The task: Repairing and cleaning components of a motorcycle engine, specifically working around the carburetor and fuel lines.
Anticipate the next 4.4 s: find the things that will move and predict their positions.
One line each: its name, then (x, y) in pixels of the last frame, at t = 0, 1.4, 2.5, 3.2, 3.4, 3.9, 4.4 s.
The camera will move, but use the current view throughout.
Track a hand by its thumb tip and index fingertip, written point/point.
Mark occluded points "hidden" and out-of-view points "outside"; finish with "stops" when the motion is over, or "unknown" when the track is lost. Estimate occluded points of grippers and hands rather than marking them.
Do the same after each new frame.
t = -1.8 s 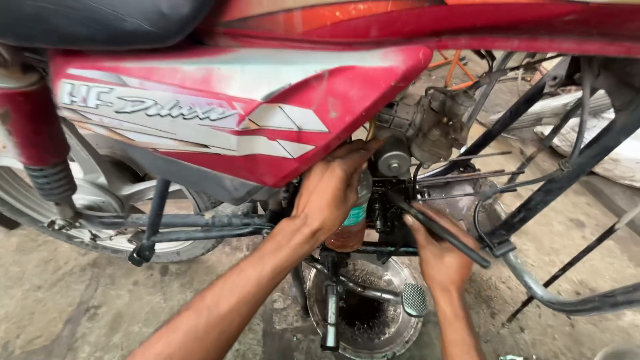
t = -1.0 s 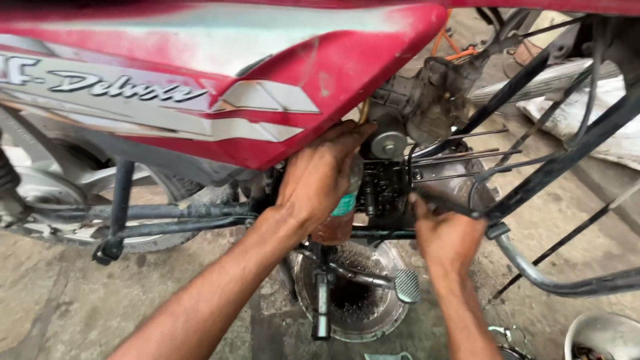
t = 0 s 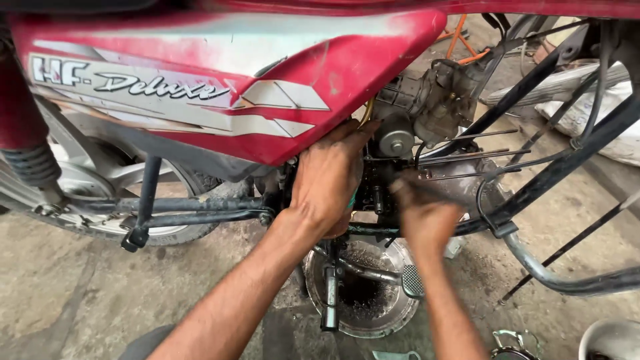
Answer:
black-handled cleaning brush: (420, 188) (371, 238) (379, 239) (389, 231) (387, 227) (373, 224) (371, 239)
plastic bottle with green label: (347, 205) (334, 211) (334, 213) (333, 213) (336, 208) (354, 198) (357, 195)
right hand: (399, 180)/(410, 169) (351, 226)/(360, 210) (362, 224)/(367, 216) (370, 219)/(377, 214) (367, 219)/(368, 219) (352, 211)/(361, 206) (358, 219)/(365, 214)

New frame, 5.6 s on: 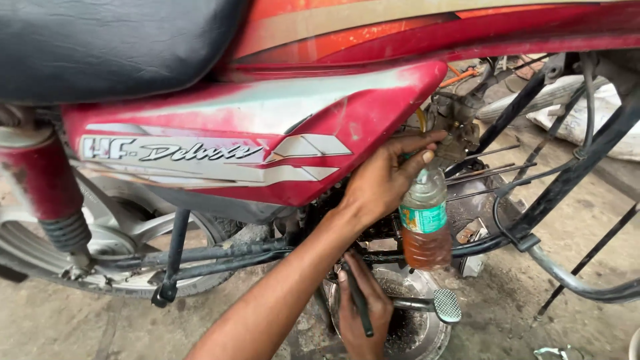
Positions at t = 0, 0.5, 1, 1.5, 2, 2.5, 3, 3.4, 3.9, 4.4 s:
black-handled cleaning brush: (356, 295) (372, 248) (354, 250) (349, 267) (338, 243) (356, 244) (366, 242) (343, 240) (344, 257) (353, 252)
plastic bottle with green label: (424, 216) (421, 220) (402, 215) (394, 217) (399, 217) (404, 217) (408, 216) (401, 212) (392, 214) (395, 215)
left hand: (434, 158)/(442, 135) (432, 161)/(442, 143) (419, 163)/(430, 148) (411, 159)/(419, 143) (405, 181)/(424, 154) (419, 173)/(434, 148) (419, 170)/(428, 136) (444, 172)/(448, 146) (445, 172)/(446, 154) (453, 179)/(449, 166)
right hand: (341, 273)/(346, 255) (353, 234)/(362, 224) (346, 231)/(356, 219) (331, 240)/(342, 228) (345, 233)/(357, 222) (333, 235)/(339, 223) (342, 237)/(346, 227) (337, 245)/(334, 228) (348, 266)/(345, 238) (336, 250)/(345, 249)

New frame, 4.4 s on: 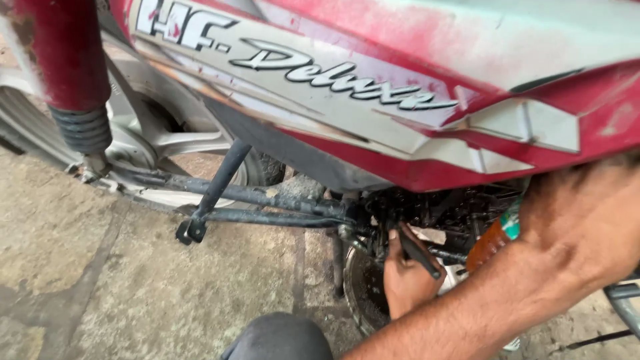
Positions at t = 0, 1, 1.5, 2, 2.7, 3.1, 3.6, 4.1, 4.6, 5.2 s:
black-handled cleaning brush: (413, 247) (471, 278) (507, 297) (559, 262) (583, 262) (586, 266) (589, 244) (602, 243) (573, 273) (572, 261)
plastic bottle with green label: (505, 228) (514, 239) (519, 245) (492, 244) (501, 246) (508, 242) (503, 246) (496, 237) (501, 240) (502, 239)
left hand: (634, 214)/(627, 192) (561, 173)/(601, 149) (561, 177)/(586, 156) (525, 184)/(552, 160) (532, 186)/(562, 161) (545, 182)/(571, 159) (542, 184)/(570, 162) (527, 180)/(555, 161) (533, 182)/(566, 160) (532, 179)/(557, 162)
right hand: (395, 241)/(402, 240) (392, 273)/(383, 284) (484, 273)/(501, 261) (531, 248)/(536, 234) (561, 244)/(573, 223) (535, 244)/(546, 226) (533, 233)/(540, 227) (556, 230)/(555, 230) (519, 257)/(525, 242) (538, 252)/(551, 239)

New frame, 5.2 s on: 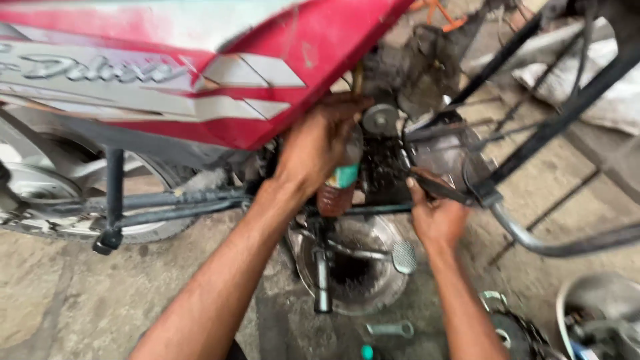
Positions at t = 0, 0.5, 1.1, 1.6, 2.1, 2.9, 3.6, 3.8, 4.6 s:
black-handled cleaning brush: (437, 188) (433, 199) (422, 194) (417, 191) (411, 194) (418, 176) (423, 156) (414, 158) (384, 165)
plastic bottle with green label: (342, 176) (342, 174) (342, 174) (339, 173) (339, 173) (327, 181) (336, 178) (337, 182) (331, 184)
left hand: (349, 121)/(366, 103) (352, 120)/(369, 98) (349, 120)/(368, 99) (351, 119)/(368, 99) (349, 119)/(365, 99) (342, 125)/(360, 103) (337, 143)/(356, 101) (337, 133)/(357, 100) (333, 133)/(355, 103)
right hand: (410, 187)/(420, 173) (409, 189)/(416, 178) (395, 192)/(403, 183) (392, 188)/(401, 181) (391, 195)/(395, 188) (380, 171)/(389, 155) (381, 161)/(389, 150) (371, 160)/(378, 145) (364, 158)/(372, 147)

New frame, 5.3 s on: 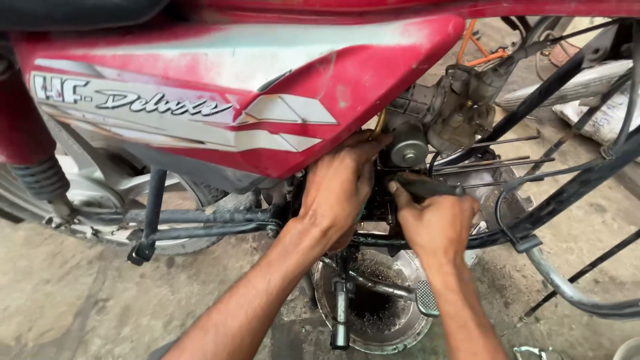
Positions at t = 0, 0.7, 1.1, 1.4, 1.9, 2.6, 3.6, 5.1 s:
black-handled cleaning brush: (422, 186) (386, 276) (390, 251) (393, 257) (368, 267) (380, 259) (424, 277) (426, 187)
left hand: (362, 163)/(383, 138) (364, 162)/(385, 139) (361, 165)/(385, 136) (363, 163)/(384, 137) (364, 163)/(385, 137) (361, 163)/(382, 138) (371, 163)/(389, 142) (380, 180)/(400, 138)
right hand: (386, 189)/(396, 181) (368, 261)/(375, 249) (376, 240)/(383, 228) (378, 240)/(386, 230) (364, 247)/(368, 231) (365, 238)/(373, 225) (413, 265)/(418, 250) (428, 177)/(417, 175)

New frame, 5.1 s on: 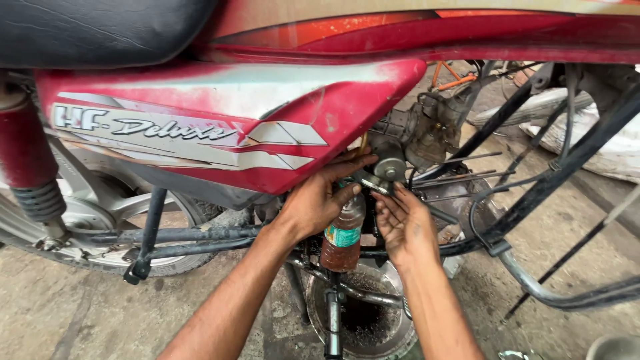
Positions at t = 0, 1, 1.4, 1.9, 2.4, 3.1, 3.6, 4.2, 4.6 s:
black-handled cleaning brush: (402, 197) (400, 297) (437, 256) (437, 235) (407, 230) (427, 223) (421, 235) (430, 216) (454, 214)
plastic bottle with green label: (344, 231) (345, 222) (344, 218) (352, 224) (346, 223) (345, 226) (347, 231) (340, 227) (345, 225)
left hand: (361, 191)/(376, 155) (358, 175)/(368, 157) (356, 172)/(367, 153) (363, 178)/(376, 160) (355, 177)/(370, 159) (361, 177)/(374, 161) (363, 179)/(379, 161) (354, 176)/(369, 162) (356, 177)/(370, 162)
right hand: (403, 188)/(394, 186) (380, 304)/(378, 296) (408, 262)/(405, 251) (418, 226)/(426, 217) (390, 212)/(396, 199) (410, 219)/(418, 208) (404, 217)/(409, 204) (415, 212)/(424, 203) (421, 211)/(428, 203)

